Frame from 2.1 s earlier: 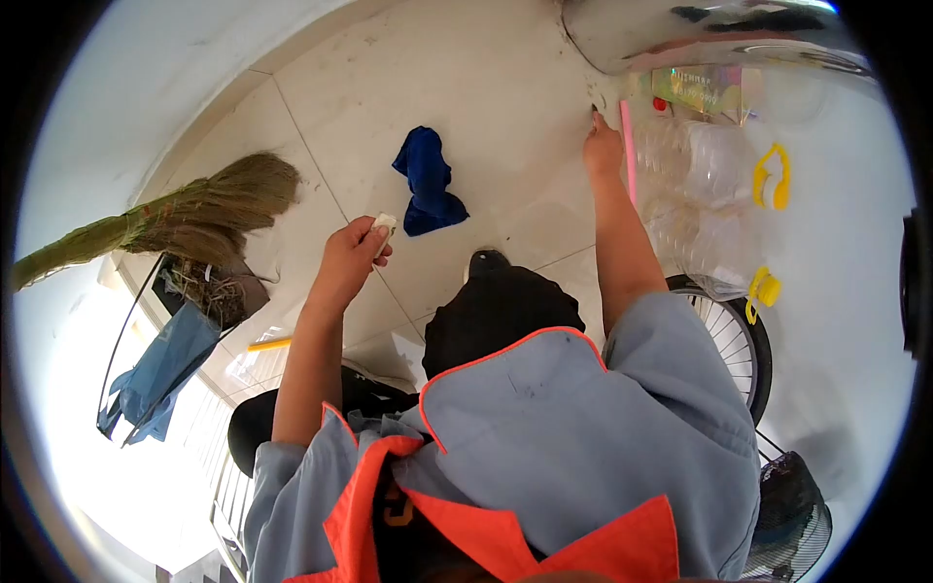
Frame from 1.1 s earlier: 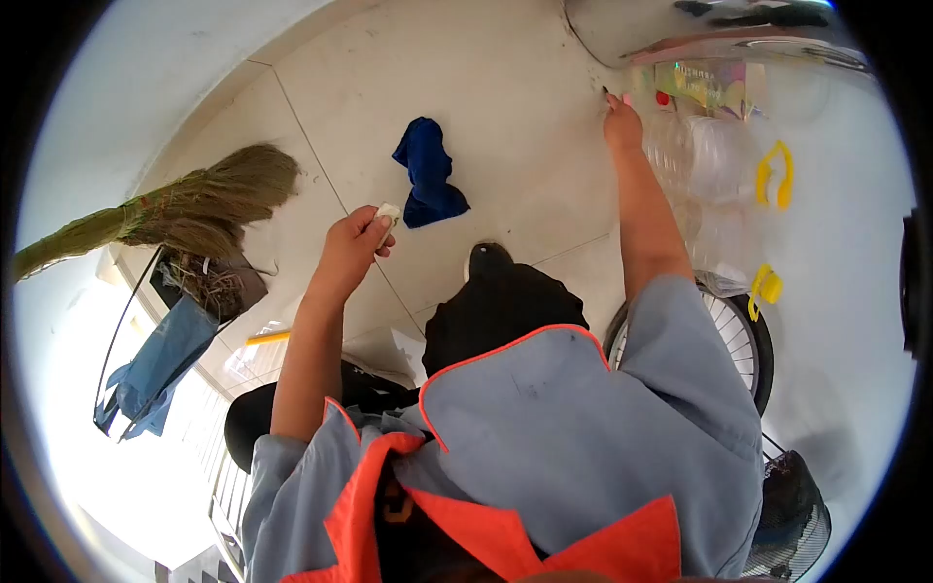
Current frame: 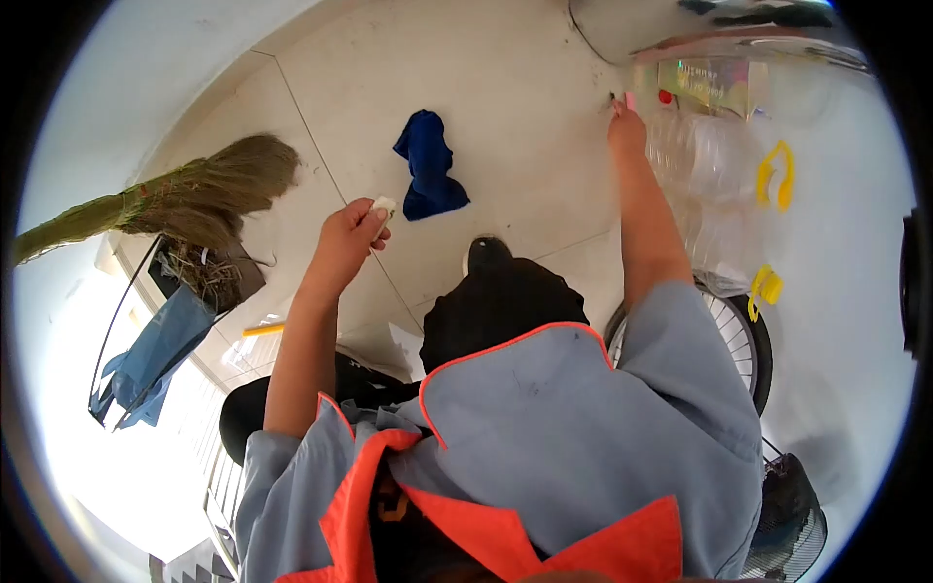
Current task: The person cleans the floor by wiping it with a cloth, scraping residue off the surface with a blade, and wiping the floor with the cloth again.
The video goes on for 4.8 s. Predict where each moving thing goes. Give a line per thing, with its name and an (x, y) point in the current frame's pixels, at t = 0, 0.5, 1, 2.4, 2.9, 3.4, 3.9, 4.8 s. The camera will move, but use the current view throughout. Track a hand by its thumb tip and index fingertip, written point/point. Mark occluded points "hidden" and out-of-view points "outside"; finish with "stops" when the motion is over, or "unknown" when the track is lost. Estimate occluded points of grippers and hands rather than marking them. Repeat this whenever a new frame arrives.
small dark scraper blade: (612, 99) (612, 99) (605, 109) (559, 128) (597, 85) (583, 82) (598, 69) (594, 78)
right hand: (617, 114)/(612, 104) (618, 115)/(613, 102) (606, 126)/(603, 113) (566, 145)/(563, 130) (602, 98)/(597, 90) (592, 96)/(585, 81) (596, 80)/(592, 75) (599, 87)/(593, 77)

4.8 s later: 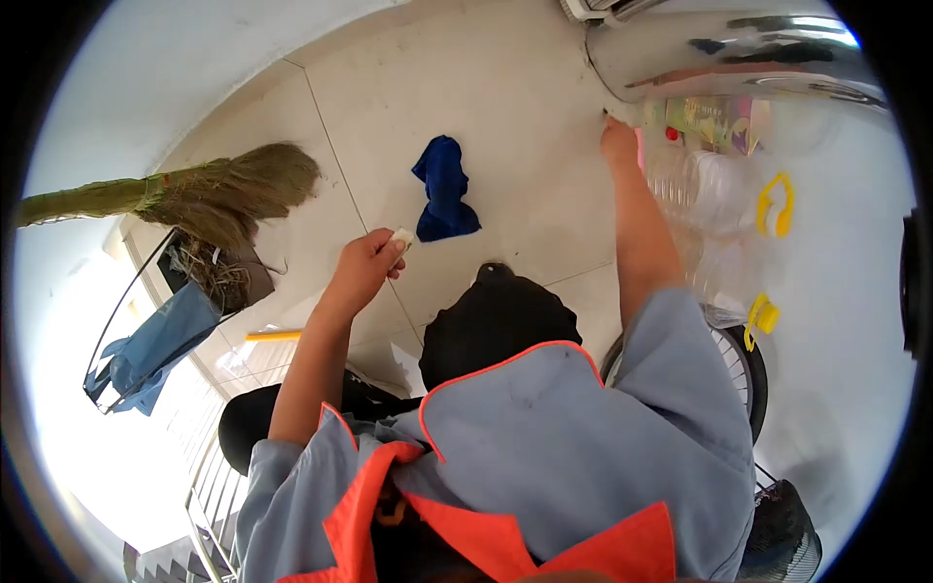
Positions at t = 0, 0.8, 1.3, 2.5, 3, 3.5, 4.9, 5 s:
small dark scraper blade: (605, 114) (615, 112) (572, 182) (543, 234) (547, 213) (536, 223) (581, 80) (576, 89)
right hand: (609, 122)/(605, 113) (614, 124)/(610, 116) (574, 207)/(574, 188) (552, 262)/(548, 238) (553, 241)/(551, 218) (540, 249)/(541, 230) (588, 92)/(585, 87) (582, 100)/(578, 94)

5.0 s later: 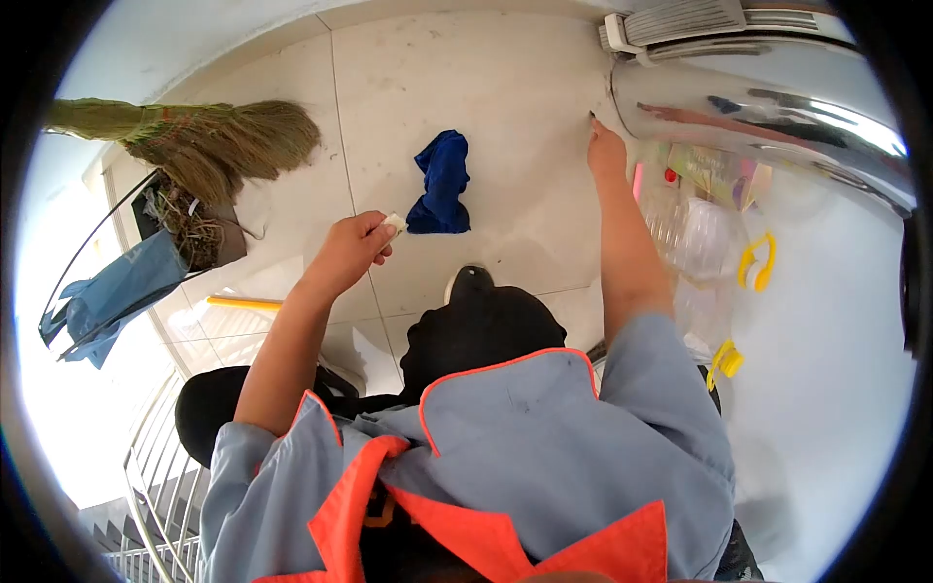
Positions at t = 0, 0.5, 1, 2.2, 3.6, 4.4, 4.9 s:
small dark scraper blade: (592, 115) (605, 93) (602, 102) (604, 102) (583, 83) (433, 33) (438, 48)
small off-white wad: (395, 223) (398, 224) (401, 223) (400, 224) (396, 221) (383, 211) (352, 232)
left hand: (393, 225)/(392, 239) (396, 226)/(396, 239) (397, 223)/(397, 234) (396, 227)/(393, 241) (393, 223)/(390, 236) (378, 216)/(379, 229) (348, 234)/(358, 247)
right hand: (595, 126)/(592, 120) (606, 102)/(604, 102) (603, 106)/(601, 104) (604, 113)/(602, 111) (586, 98)/(583, 85) (447, 42)/(440, 34) (456, 60)/(449, 52)

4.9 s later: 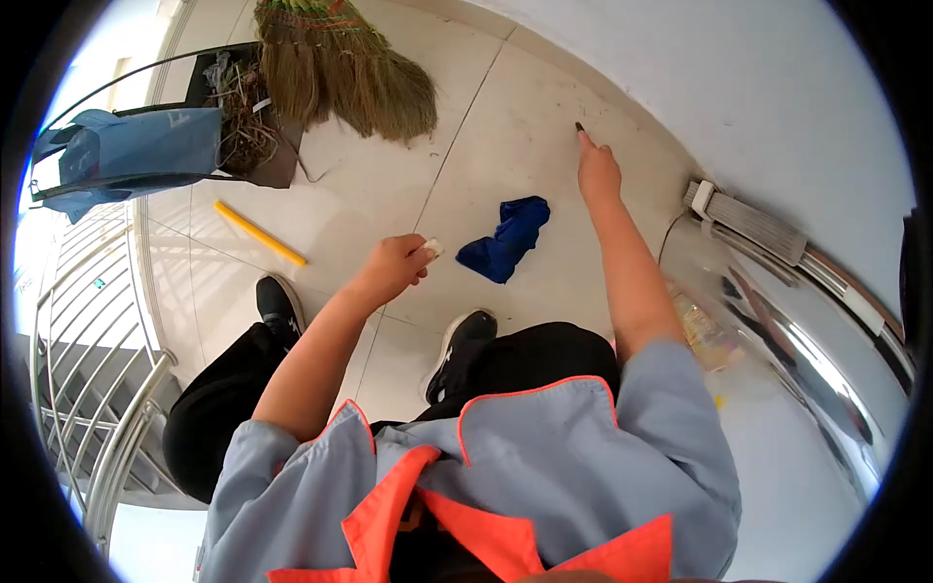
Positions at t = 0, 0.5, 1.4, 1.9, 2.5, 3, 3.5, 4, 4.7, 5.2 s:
small dark scraper blade: (579, 127) (587, 107) (584, 122) (584, 111) (588, 106) (571, 117) (610, 113) (633, 127) (609, 118) (589, 130)
right hand: (586, 149)/(583, 135) (593, 126)/(589, 116) (588, 146)/(586, 125) (588, 132)/(587, 116) (595, 126)/(591, 110) (577, 140)/(575, 121) (609, 133)/(611, 117) (630, 143)/(631, 129) (611, 143)/(607, 122) (598, 145)/(598, 128)

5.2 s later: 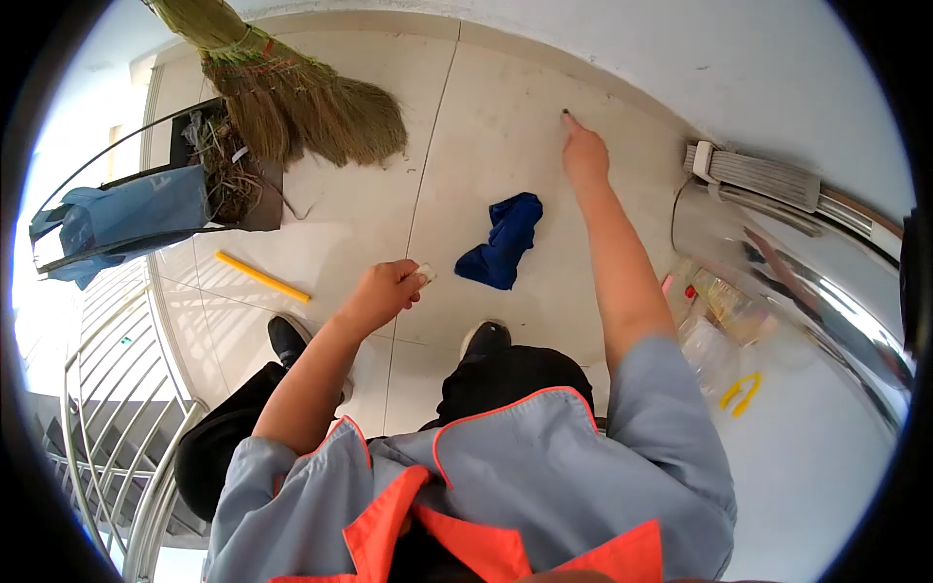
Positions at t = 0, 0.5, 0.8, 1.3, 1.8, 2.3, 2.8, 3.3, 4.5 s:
small dark scraper blade: (566, 112) (550, 102) (539, 108) (531, 72) (526, 70) (523, 77) (525, 79) (537, 69) (501, 86)
right hand: (578, 126)/(575, 109) (562, 126)/(558, 107) (552, 123)/(546, 111) (535, 93)/(532, 83) (530, 81)/(530, 76) (531, 84)/(528, 76) (534, 90)/(530, 84) (546, 89)/(541, 76) (504, 90)/(507, 87)

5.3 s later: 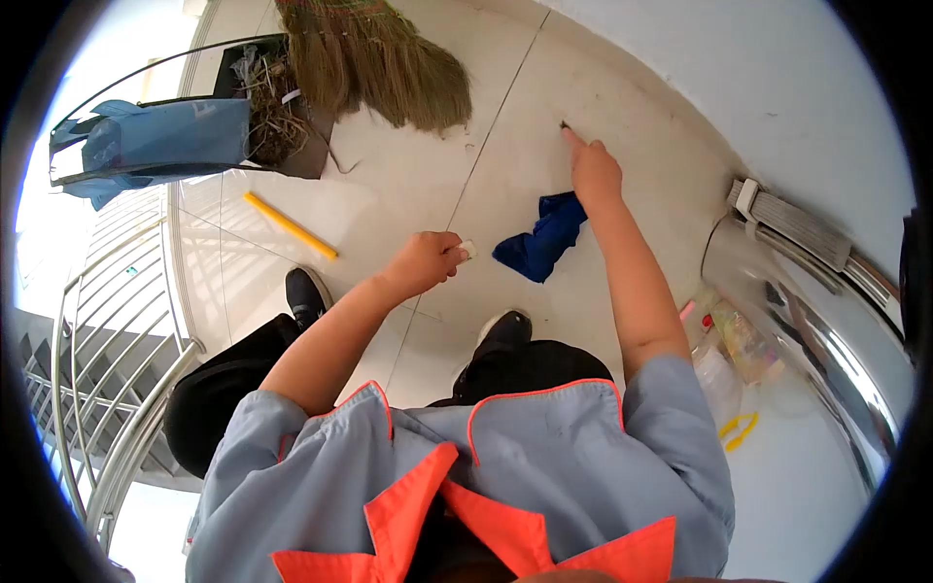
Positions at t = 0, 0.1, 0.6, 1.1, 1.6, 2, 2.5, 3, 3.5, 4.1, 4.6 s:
small dark scraper blade: (564, 127) (558, 123) (544, 101) (556, 127) (557, 113) (583, 99) (575, 117) (563, 126) (556, 107) (554, 124) (557, 109)
small off-white wad: (466, 249) (467, 256) (472, 258) (476, 255) (476, 261) stops
left hand: (466, 254)/(457, 264) (466, 258)/(457, 267) (470, 263)/(460, 272) (472, 256)/(463, 265) (474, 263)/(464, 272) stops
right hand: (578, 149)/(569, 131) (573, 147)/(564, 128) (562, 119)/(550, 105) (571, 148)/(563, 131) (570, 135)/(563, 118) (583, 128)/(579, 111) (582, 134)/(580, 118) (575, 146)/(570, 131) (573, 124)/(562, 112) (570, 143)/(562, 128) (570, 131)/(564, 117)

